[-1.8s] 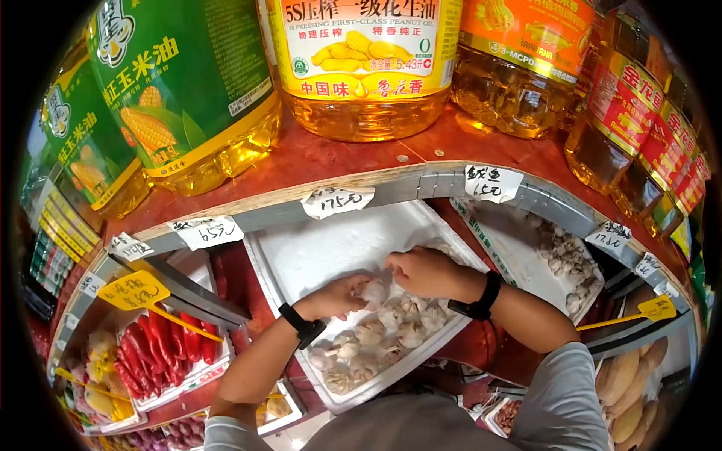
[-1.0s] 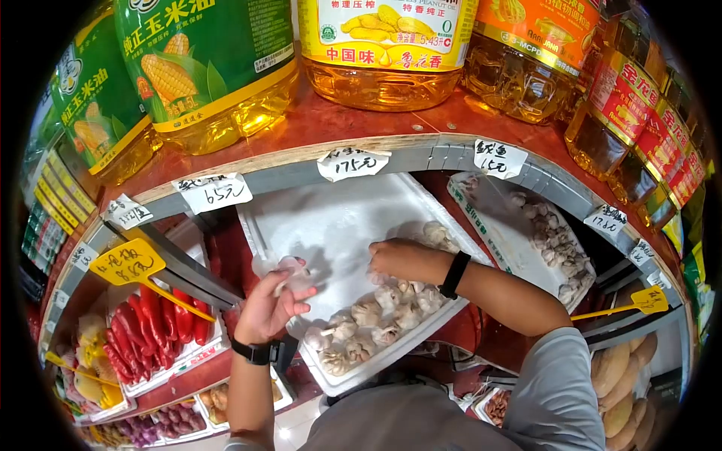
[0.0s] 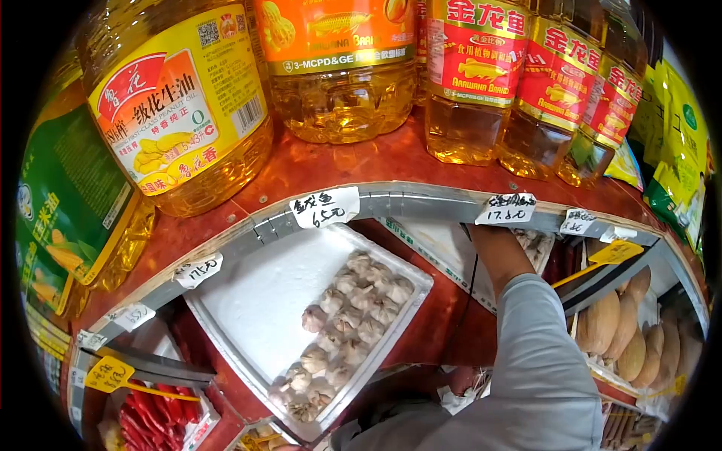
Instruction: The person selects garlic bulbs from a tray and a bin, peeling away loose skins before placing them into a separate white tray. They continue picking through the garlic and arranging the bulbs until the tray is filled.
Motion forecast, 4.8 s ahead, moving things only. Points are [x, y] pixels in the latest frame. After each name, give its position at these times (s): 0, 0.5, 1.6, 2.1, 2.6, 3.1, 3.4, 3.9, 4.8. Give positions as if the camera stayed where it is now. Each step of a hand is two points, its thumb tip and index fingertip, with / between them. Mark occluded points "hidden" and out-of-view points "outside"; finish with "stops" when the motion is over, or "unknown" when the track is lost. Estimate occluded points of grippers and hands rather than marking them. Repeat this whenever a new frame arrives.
white garlic bulb: hidden [420, 213] [294, 337] [301, 335] stops
left hand: outside/[296, 447] outside outside outside outside outside outside outside outside/[385, 446]
right hand: [457, 193]/[460, 185] [425, 196]/[403, 195] [297, 350]/[287, 342] outside/[389, 446] outside outside outside outside [518, 255]/[523, 252]

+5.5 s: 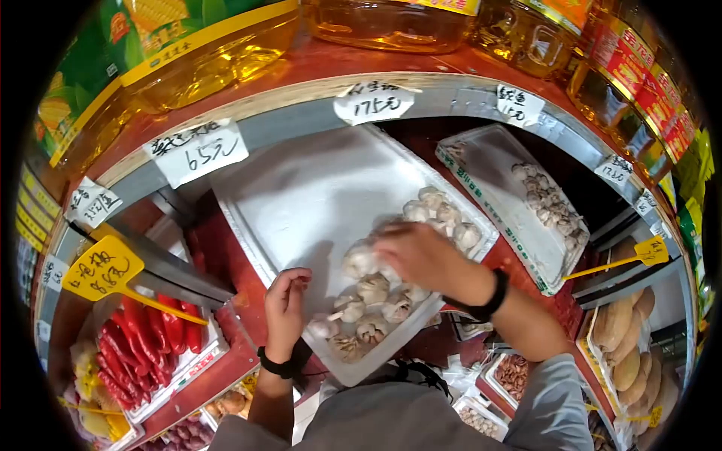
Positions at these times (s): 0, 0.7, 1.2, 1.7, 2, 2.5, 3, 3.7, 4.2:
white garlic bulb: [386, 257] [336, 281] stops
small streaked garlic bulb: hidden hidden [544, 214] [518, 213] [449, 240] [300, 290] [310, 301] stops
left hand: [297, 283]/[306, 271] [310, 292]/[319, 270] [309, 291]/[320, 272] [302, 286]/[312, 272] [314, 293]/[315, 269] [317, 296]/[300, 269] [300, 312]/[307, 292] [308, 309]/[311, 289] [308, 305]/[310, 287]
right hand: [384, 254]/[379, 248] [437, 202]/[426, 197] [536, 219]/[542, 210] [526, 205]/[516, 193] [382, 293]/[359, 258] [337, 288]/[316, 266] [435, 287]/[426, 275] [446, 290]/[439, 281] [454, 294]/[448, 286]

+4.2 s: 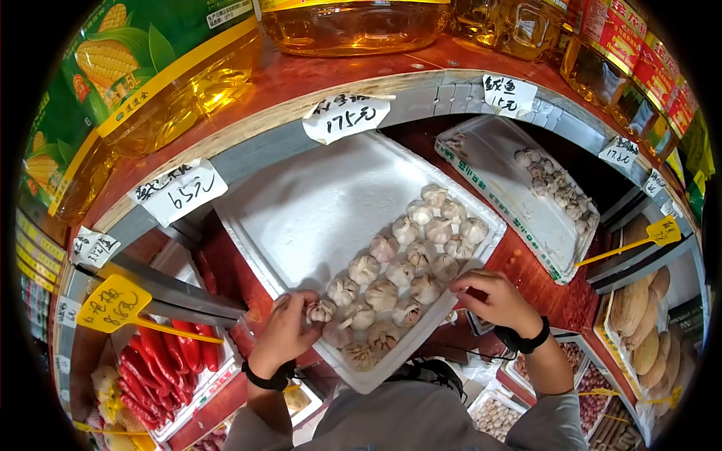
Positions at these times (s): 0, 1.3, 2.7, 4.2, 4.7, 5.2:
white garlic bulb: hidden [548, 179] [410, 180] stops
large white garlic bulb: hidden hidden hidden [358, 319] [360, 386] [373, 388]
left hand: [317, 317]/[317, 300] [305, 318]/[321, 298] [308, 307]/[315, 293] [350, 354]/[320, 292] [378, 392]/[356, 351] [362, 375]/[358, 355]
right hand: [462, 295]/[456, 287] [557, 185]/[552, 177] [409, 186]/[403, 184] [378, 305]/[367, 297] [459, 350]/[451, 345] [544, 405]/[542, 401]

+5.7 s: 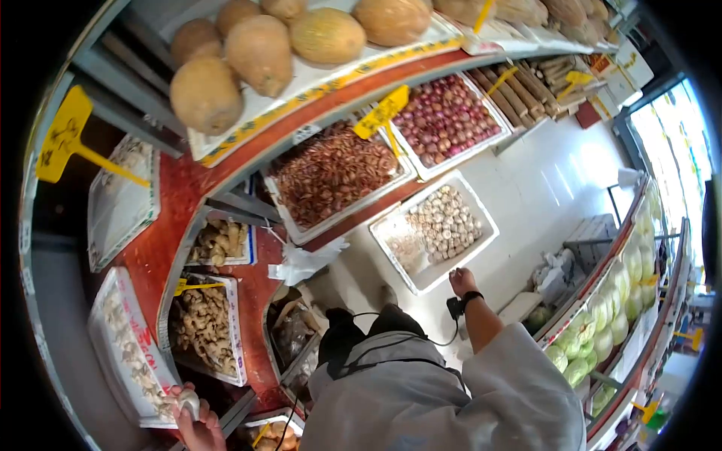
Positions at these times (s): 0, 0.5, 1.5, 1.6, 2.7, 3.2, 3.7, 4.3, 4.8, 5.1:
large white garlic bulb: [187, 404] [230, 398] [197, 392] [173, 396] [111, 328] stops
white garlic bulb: hidden hidden hidden hidden hidden hidden [88, 258] [124, 341] stops
left hand: [182, 409]/[184, 391] [227, 399]/[219, 375] [195, 402]/[166, 379] [168, 405]/[140, 389] [109, 381]/[107, 377] [110, 379]/[109, 376] [109, 380]/[105, 376] [122, 370]/[118, 362] stops
right hand: [458, 265]/[455, 265] [469, 246]/[467, 242] [174, 409]/[170, 404] [152, 405]/[149, 403] [98, 331]/[100, 330] [122, 173]/[121, 156] [80, 254]/[82, 252] [113, 340]/[115, 340] [92, 238]/[92, 237] [130, 157]/[126, 149]

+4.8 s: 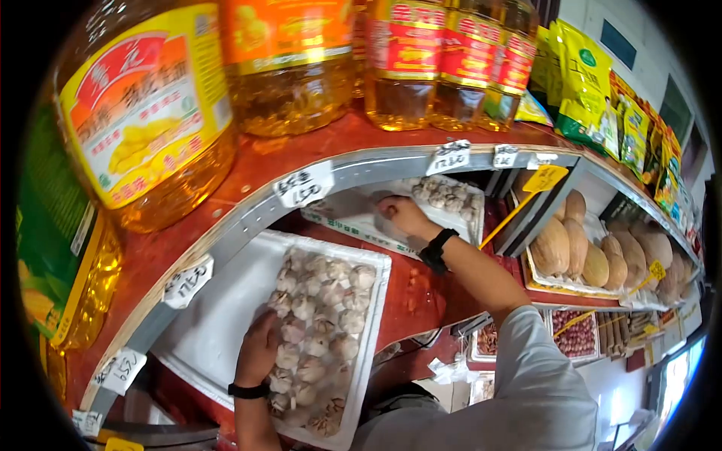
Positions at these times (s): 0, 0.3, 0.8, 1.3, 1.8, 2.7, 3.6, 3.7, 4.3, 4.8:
white garlic bulb: hidden [435, 198] [415, 201] [250, 309] [269, 324] stops
white garlic bulb: hidden hidden hidden hidden hidden [391, 202] [263, 346] [263, 346] hidden hidden
left hand: [273, 330]/[275, 313] [268, 330]/[275, 312] [244, 317]/[248, 309] [231, 320]/[236, 312] [246, 321]/[253, 320] [235, 335]/[237, 324] [255, 364]/[253, 342] [253, 361]/[253, 341] [271, 270]/[277, 259] [323, 290]/[340, 288]
right hand: [387, 209]/[380, 206] [434, 195]/[433, 184] [418, 191]/[416, 185] [252, 313]/[252, 313] [267, 280]/[258, 281] [389, 186]/[386, 186] [262, 298]/[253, 292] [306, 238]/[299, 239] [323, 389]/[308, 380] [331, 399]/[310, 389]

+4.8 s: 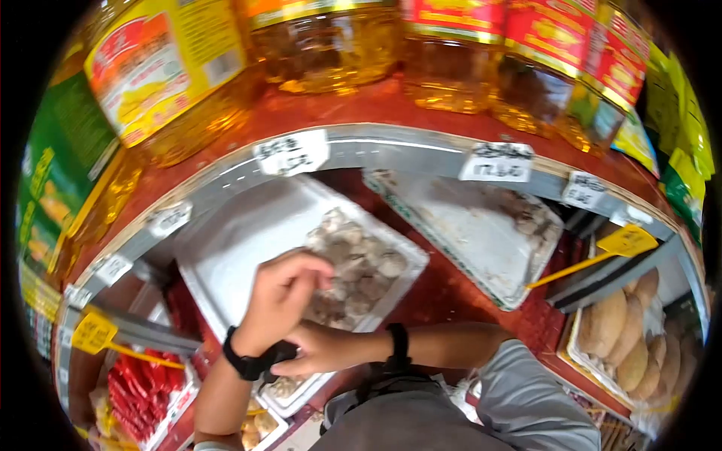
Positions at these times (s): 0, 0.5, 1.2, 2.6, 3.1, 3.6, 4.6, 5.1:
left hand: [310, 268]/[328, 273] [253, 289]/[256, 279] [240, 320]/[243, 313] [238, 329]/[239, 307] [220, 346]/[220, 328] [214, 349]/[216, 339] [248, 326]/[226, 311] [241, 337]/[228, 315]
right hand: [278, 369]/[271, 351] [438, 161]/[441, 152] [462, 155]/[464, 145] [485, 153]/[486, 149] [479, 171]/[483, 164] [444, 165]/[434, 159] [399, 349]/[395, 346] [410, 339]/[407, 333]

